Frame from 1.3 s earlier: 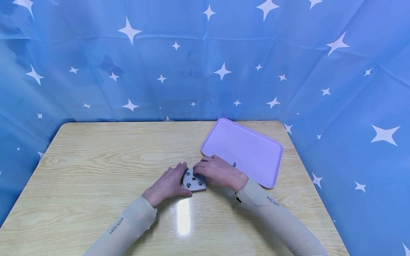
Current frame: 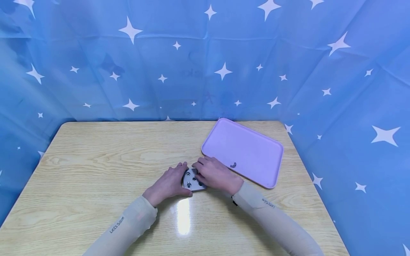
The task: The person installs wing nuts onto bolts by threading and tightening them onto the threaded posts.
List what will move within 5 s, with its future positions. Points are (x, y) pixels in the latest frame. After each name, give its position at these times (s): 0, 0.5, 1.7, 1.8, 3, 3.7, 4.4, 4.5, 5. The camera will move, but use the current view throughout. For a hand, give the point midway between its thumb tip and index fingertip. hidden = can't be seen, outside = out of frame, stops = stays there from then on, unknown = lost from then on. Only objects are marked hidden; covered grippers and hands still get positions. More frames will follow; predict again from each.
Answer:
right hand: (200, 172) (203, 175) (203, 170) (203, 169) (204, 169) (204, 167) (212, 180) (214, 183) (214, 176)

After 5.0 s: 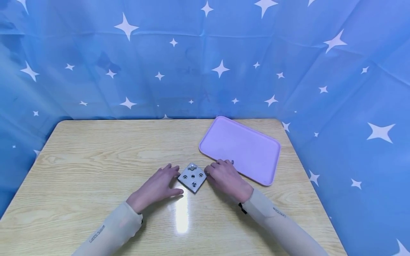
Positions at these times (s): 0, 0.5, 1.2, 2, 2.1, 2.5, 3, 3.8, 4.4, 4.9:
metal wing nut: (192, 167) (185, 171) (185, 171) (183, 168) stops
metal wing nut: (233, 161) (233, 161) (233, 161) (233, 161) (233, 161) (233, 161) (233, 161) (231, 163) (224, 161) (211, 167)
left hand: (186, 185) (185, 186) (189, 179) stops
right hand: (212, 174) (204, 168) (203, 178) (201, 175) (202, 174) (222, 159) (233, 161) (235, 164) (229, 163) (215, 168)

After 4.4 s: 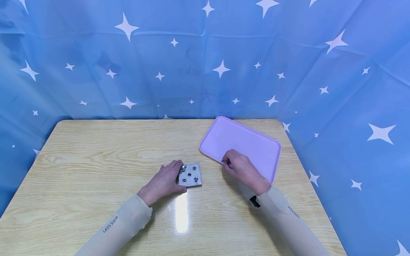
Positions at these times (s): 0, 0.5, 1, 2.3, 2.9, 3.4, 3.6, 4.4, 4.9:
metal wing nut: (225, 161) (212, 167) (200, 173) (196, 175) hidden hidden hidden (196, 178) (196, 176)
right hand: (229, 163) (215, 168) (203, 176) stops

